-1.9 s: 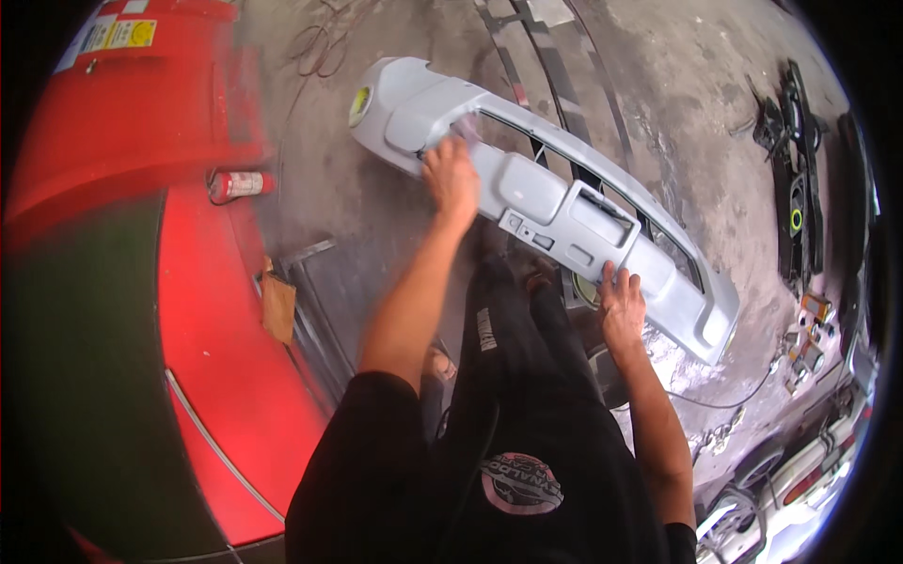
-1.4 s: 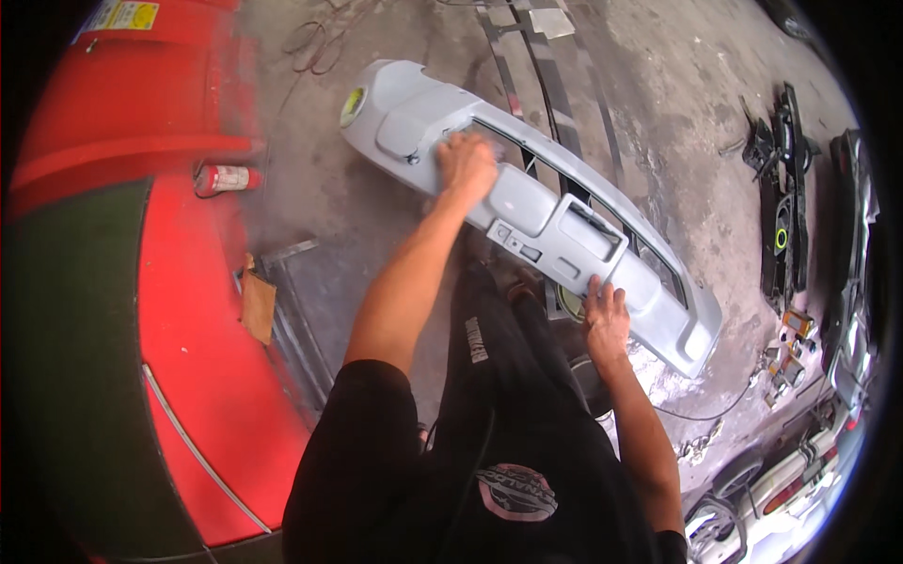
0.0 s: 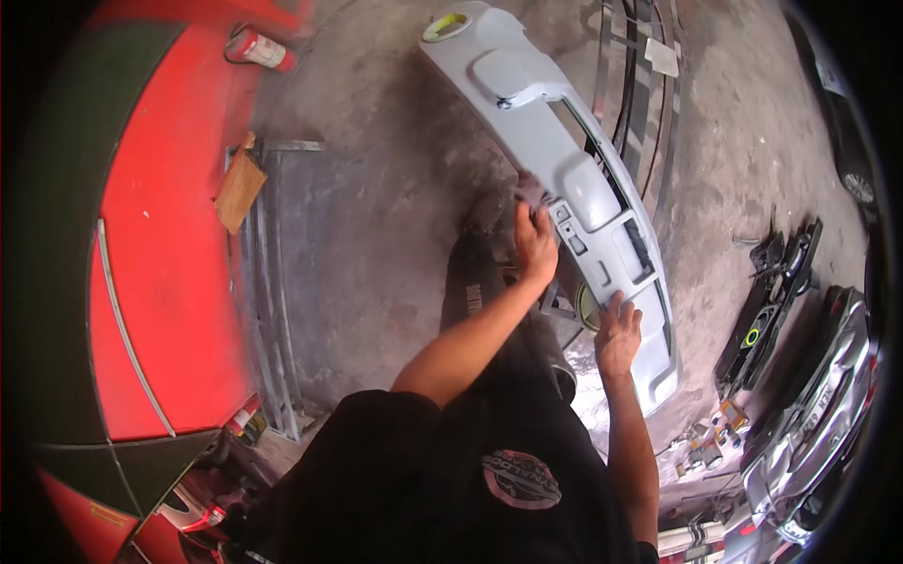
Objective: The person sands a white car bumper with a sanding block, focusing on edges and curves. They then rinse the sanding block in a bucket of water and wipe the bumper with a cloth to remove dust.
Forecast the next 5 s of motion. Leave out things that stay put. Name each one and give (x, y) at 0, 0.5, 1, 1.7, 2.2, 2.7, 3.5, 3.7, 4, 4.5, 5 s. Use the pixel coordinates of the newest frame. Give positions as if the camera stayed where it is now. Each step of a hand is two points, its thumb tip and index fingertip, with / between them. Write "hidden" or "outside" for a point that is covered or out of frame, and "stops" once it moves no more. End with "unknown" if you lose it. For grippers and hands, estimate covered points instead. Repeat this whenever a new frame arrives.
purple-gray wiping cloth: (531, 190) (457, 71) (455, 55) (504, 47) (547, 110) (591, 119) (519, 80) (491, 42) (473, 60) (420, 56) (459, 155)
left hand: (544, 208)/(535, 198) (485, 101)/(470, 80) (448, 64)/(445, 53) (492, 68)/(505, 57) (522, 128)/(545, 121) (585, 125)/(586, 127) (478, 89)/(502, 79) (467, 59)/(481, 45) (452, 86)/(459, 72) (415, 64)/(413, 60) (446, 142)/(448, 137)
right hand: (606, 318)/(621, 292) (600, 320)/(616, 295) (604, 341)/(620, 314) (600, 342)/(616, 319) (592, 342)/(610, 317) (588, 342)/(607, 311) (587, 345)/(605, 318) (595, 351)/(609, 322) (608, 351)/(620, 329) (612, 365)/(622, 335) (625, 332)/(622, 315)

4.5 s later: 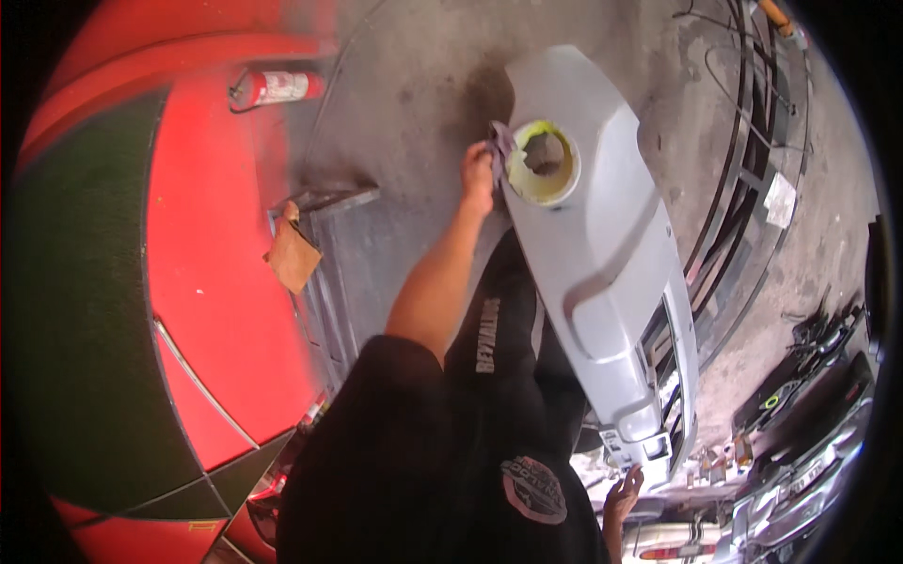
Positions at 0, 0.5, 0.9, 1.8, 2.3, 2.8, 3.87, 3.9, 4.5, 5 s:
purple-gray wiping cloth: (499, 145) (542, 342) (521, 185) (528, 89) (622, 139) (582, 67) (525, 64) (534, 61) (515, 73) (499, 151)
left hand: (495, 161)/(490, 149) (531, 327)/(534, 313) (524, 243)/(532, 218) (528, 128)/(530, 121) (591, 161)/(606, 148) (582, 100)/(586, 96) (528, 69)/(527, 82) (536, 70)/(534, 80) (520, 69)/(524, 82) (498, 156)/(495, 168)
right hand: (622, 485)/(638, 465) (635, 475)/(640, 462) (654, 321)/(651, 316) (651, 319)/(640, 321) (644, 322)/(640, 320) (645, 327)/(644, 323) (653, 324)/(648, 326) (652, 325)/(647, 326) (650, 327)/(646, 327) (647, 323)/(646, 319)

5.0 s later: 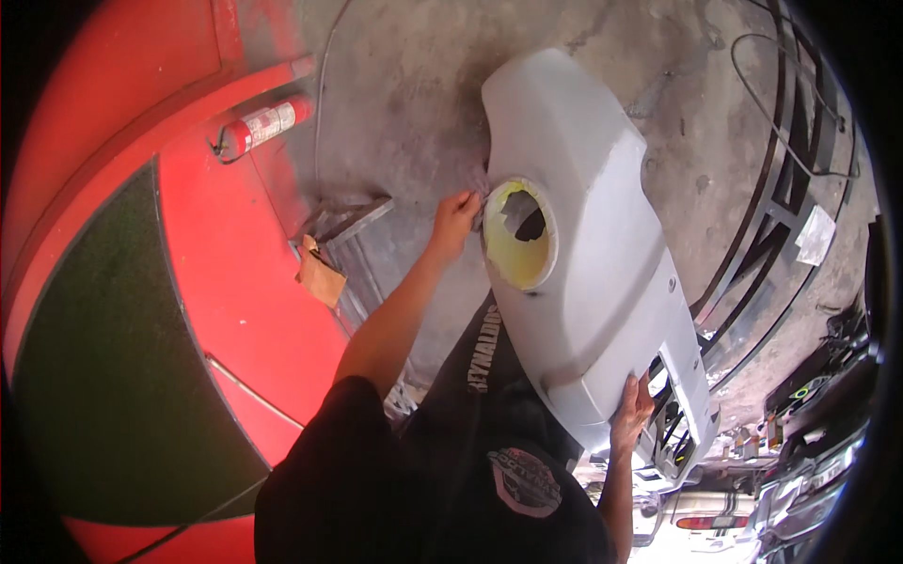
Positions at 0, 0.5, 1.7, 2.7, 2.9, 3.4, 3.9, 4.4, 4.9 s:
purple-gray wiping cloth: (478, 190) (503, 297) (613, 199) (621, 142) (585, 101) (651, 282) (668, 262) (661, 304) (626, 383)
left hand: (478, 196)/(477, 211) (508, 338)/(512, 316) (597, 266)/(611, 240) (621, 170)/(616, 161) (583, 103)/(571, 98) (613, 335)/(641, 331) (660, 305)/(673, 293) (616, 356)/(641, 352) (572, 415)/(600, 405)
right hand: (635, 377)/(641, 361) (630, 370)/(640, 354) (623, 370)/(636, 355) (610, 374)/(629, 364) (612, 377)/(636, 365) (614, 373)/(632, 363) (618, 368)/(632, 356) (627, 373)/(635, 355) (637, 404)/(653, 380)

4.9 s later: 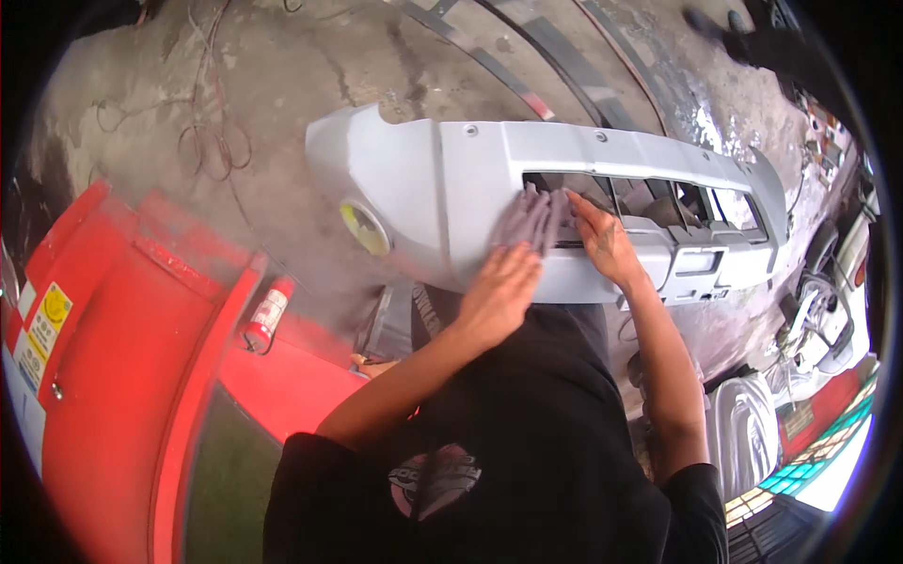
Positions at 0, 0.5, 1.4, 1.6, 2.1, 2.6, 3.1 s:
purple-gray wiping cloth: (532, 221) (601, 235) (675, 250) (716, 259) (583, 137) (703, 147) (734, 183)
left hand: (521, 289)/(535, 259) (601, 287)/(626, 263) (570, 222)/(558, 187) (552, 217)/(537, 188) (572, 226)/(557, 203) (576, 253)/(562, 216) (576, 254)/(565, 216)
right hand: (584, 224)/(573, 193) (637, 202)/(629, 171) (665, 296)/(672, 274) (724, 286)/(731, 266) (582, 161)/(583, 144) (687, 160)/(684, 155) (740, 211)/(735, 211)

